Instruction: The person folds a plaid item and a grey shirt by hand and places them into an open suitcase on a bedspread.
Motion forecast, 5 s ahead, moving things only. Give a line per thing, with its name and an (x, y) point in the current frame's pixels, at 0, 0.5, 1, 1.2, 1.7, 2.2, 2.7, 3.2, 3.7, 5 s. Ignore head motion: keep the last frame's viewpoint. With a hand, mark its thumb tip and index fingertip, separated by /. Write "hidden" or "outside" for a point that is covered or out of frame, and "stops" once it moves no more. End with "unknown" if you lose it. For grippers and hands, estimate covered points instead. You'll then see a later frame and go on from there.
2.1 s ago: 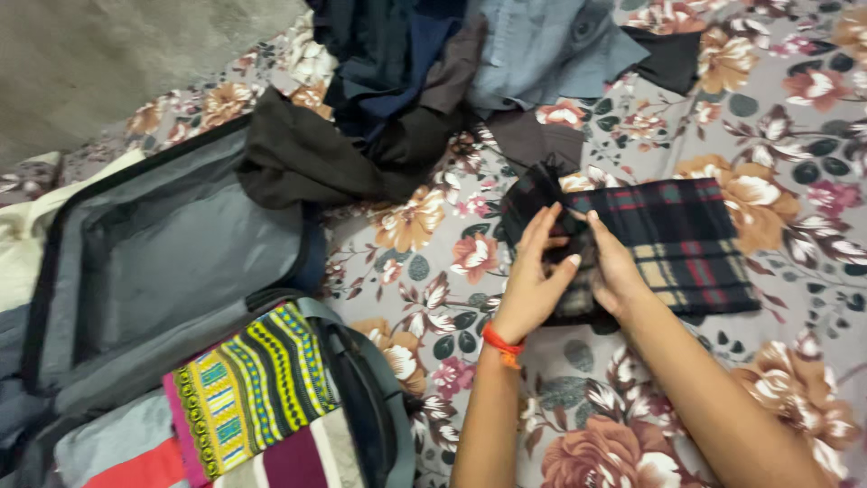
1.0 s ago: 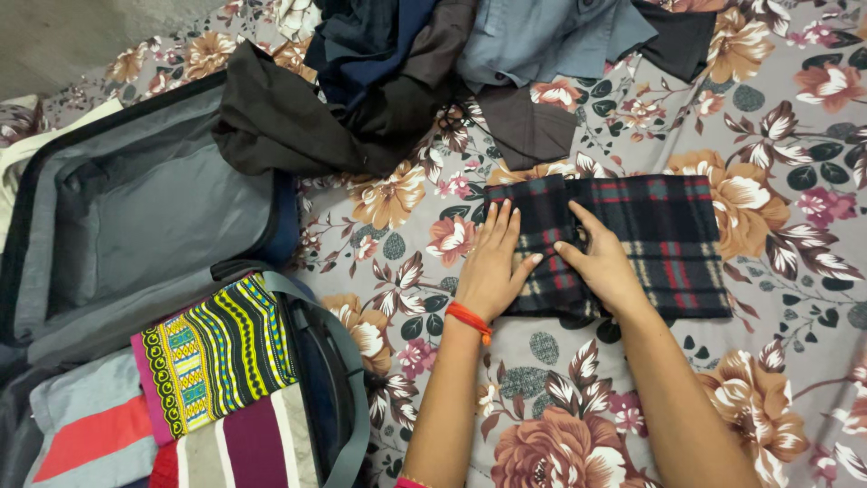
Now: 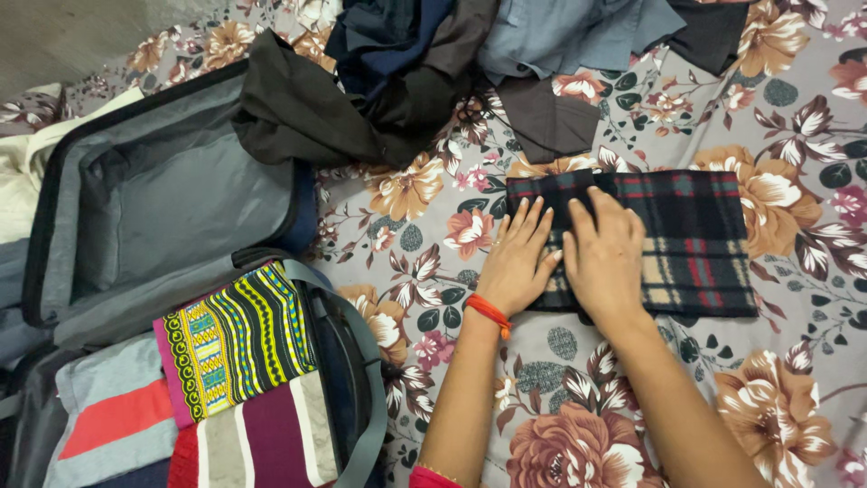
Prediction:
dark plaid scarf: (630, 243) (637, 238) (650, 240) (655, 234) (624, 237) (583, 237) (568, 235) (564, 237) (564, 240) (551, 290)
left hand: (559, 255)/(549, 210) (561, 255)/(553, 208) (651, 211)/(634, 176) (668, 214)/(645, 177) (577, 198)/(587, 183) (564, 218)/(537, 194) (523, 226)/(504, 188) (520, 219)/(501, 186) (572, 218)/(554, 184) (520, 337)/(547, 302)
right hand: (567, 236)/(576, 201) (573, 239)/(597, 192) (739, 223)/(778, 184) (738, 226)/(780, 189) (686, 213)/(716, 150) (615, 216)/(606, 188) (563, 239)/(567, 198) (555, 244)/(560, 201) (584, 236)/(589, 194) (626, 257)/(636, 206)

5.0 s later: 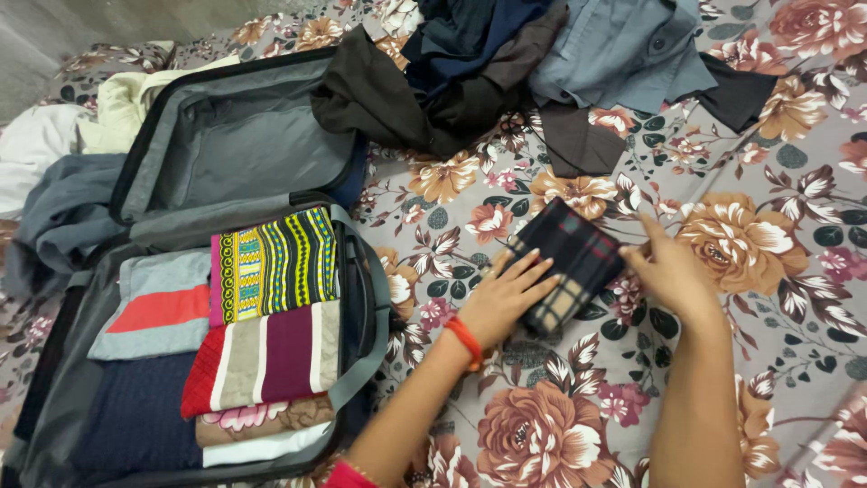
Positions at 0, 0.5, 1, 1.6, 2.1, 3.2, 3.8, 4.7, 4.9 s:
dark plaid scarf: (558, 266) (559, 266) (544, 279) (547, 277) (540, 264) (539, 269) (545, 269) (492, 324) (472, 350)
left hand: (525, 296)/(554, 269) (530, 298)/(510, 260) (525, 297)/(492, 260) (498, 278)/(477, 272) (485, 239)/(479, 224) (508, 257)/(471, 232) (507, 259)/(486, 259) (425, 324)/(380, 281) (392, 344)/(356, 295)
right hand: (626, 253)/(642, 215) (521, 270)/(513, 241) (554, 237)/(566, 205) (576, 231)/(593, 226) (578, 233)/(596, 201) (574, 240)/(596, 214) (589, 244)/(591, 241) (551, 290)/(554, 249) (533, 316)/(534, 270)

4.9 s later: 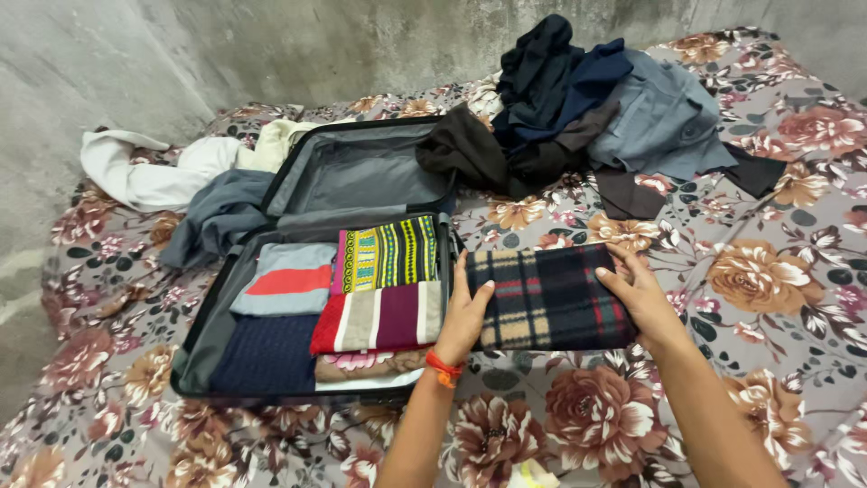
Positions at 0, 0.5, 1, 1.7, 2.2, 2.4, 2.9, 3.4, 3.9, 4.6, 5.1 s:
dark plaid scarf: (549, 298) (457, 286) (361, 316) (358, 336) (350, 337) (345, 334) (337, 333) (344, 333) (350, 334) stops
left hand: (490, 282)/(465, 248) (406, 272)/(382, 238) (314, 311)/(307, 275) (322, 334)/(325, 307) (310, 335)/(309, 307) (305, 326)/(305, 309) (326, 337)/(327, 305) (342, 368)/(340, 310) (343, 373)/(342, 314) (332, 381)/(329, 313) (335, 375)/(332, 307)
right hand: (601, 274)/(601, 248) (514, 268)/(521, 234) (408, 300)/(417, 254) (404, 332)/(398, 279) (400, 345)/(404, 286) (394, 347)/(400, 289) (365, 352)/(361, 307) (373, 366)/(359, 306) (372, 367)/(362, 310) (394, 376)/(380, 310) (394, 369)/(380, 304)

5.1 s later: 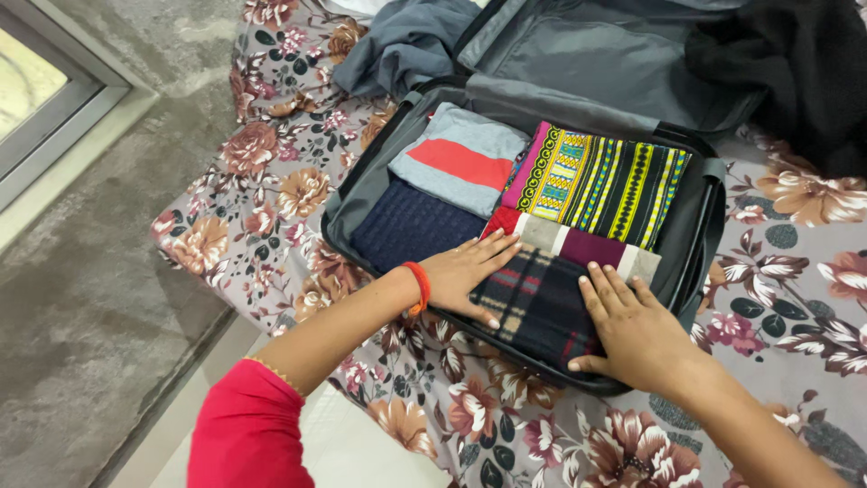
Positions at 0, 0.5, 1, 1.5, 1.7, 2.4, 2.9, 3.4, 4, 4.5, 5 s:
dark plaid scarf: (538, 306) (560, 313) stops
left hand: (493, 328)/(517, 245) (509, 300)/(510, 230) (541, 301)/(543, 225) (601, 272)/(600, 184) (658, 266)/(671, 162) outside outside outside outside outside outside
right hand: (572, 367)/(584, 274) (608, 353)/(624, 286) (655, 364)/(668, 290) (737, 337)/(769, 251) (788, 338)/(849, 237) outside outside outside outside outside outside

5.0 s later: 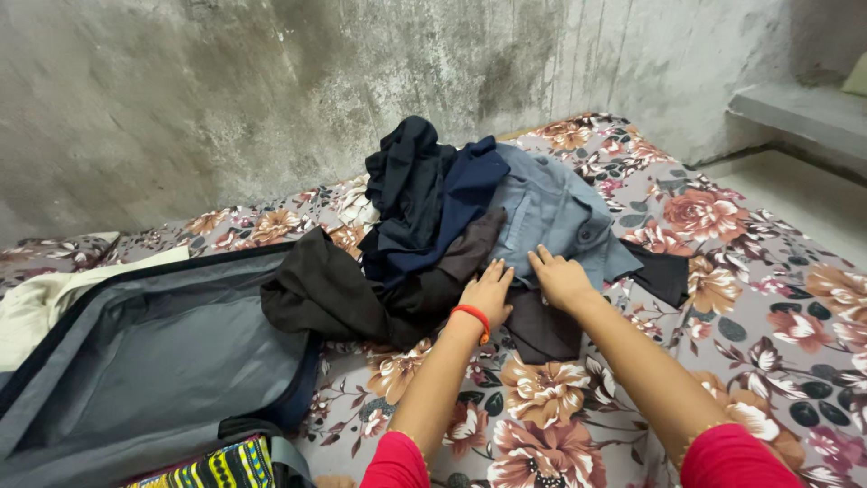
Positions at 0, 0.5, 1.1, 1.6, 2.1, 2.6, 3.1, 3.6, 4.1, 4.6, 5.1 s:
grey shirt: (553, 214) (552, 214) (562, 247) (570, 321) (577, 391) (556, 460) (527, 406) stops
bunch of dark navy and brown clothes: (413, 228) (413, 228) (430, 220) (443, 251) (443, 251) (443, 251) (443, 251) (443, 251) (432, 244) (440, 219) (440, 234)
left hand: (509, 311)/(510, 269) (500, 306)/(506, 257) (451, 297)/(430, 274) (516, 351)/(500, 321) outside/(487, 444) outside (446, 393)/(417, 349) (393, 311)/(393, 256) (412, 255)/(411, 232) (440, 262)/(433, 223) (454, 289)/(457, 256)
right hand: (548, 287)/(533, 251) (551, 265)/(551, 257) (599, 302)/(595, 304) (548, 464)/(553, 458) (577, 430)/(540, 409) outside (476, 368)/(465, 333) (459, 304)/(476, 242) (468, 235)/(469, 223) (471, 225)/(481, 181) (512, 267)/(511, 233)

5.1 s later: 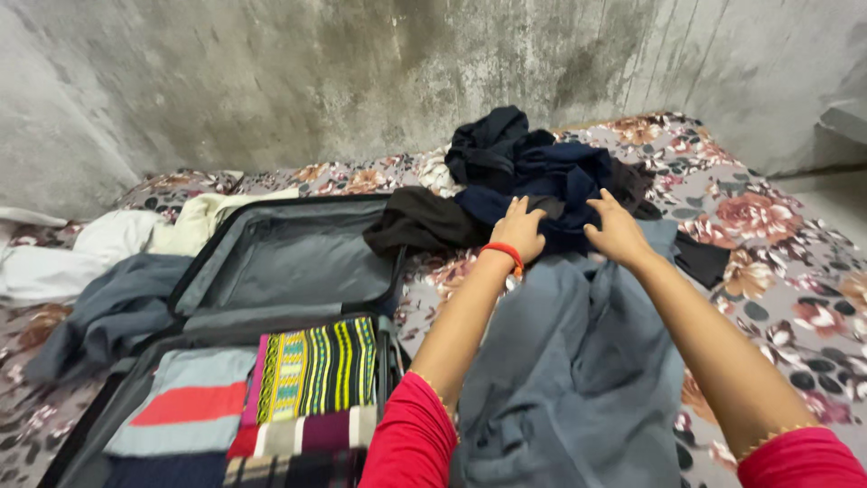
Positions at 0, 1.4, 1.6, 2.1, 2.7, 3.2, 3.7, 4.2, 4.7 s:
grey shirt: (576, 366) (584, 371) (586, 382) (606, 401) (586, 387) (638, 390) (661, 379) (665, 386) (656, 376)
bunch of dark navy and brown clothes: (535, 190) (554, 219) stops
left hand: (537, 238)/(543, 212) (604, 470)/(598, 417) outside/(607, 459) outside/(556, 435) outside/(525, 454) (549, 388)/(557, 376) (555, 339)/(580, 319) (565, 474)/(554, 394) (510, 416)/(511, 376)
right hand: (588, 229)/(592, 201) (679, 384)/(664, 371) (682, 404)/(666, 391) (648, 394)/(620, 350) (600, 364)/(563, 334) (732, 417)/(731, 402) (769, 423)/(770, 391) outside/(666, 474) (697, 425)/(690, 408)

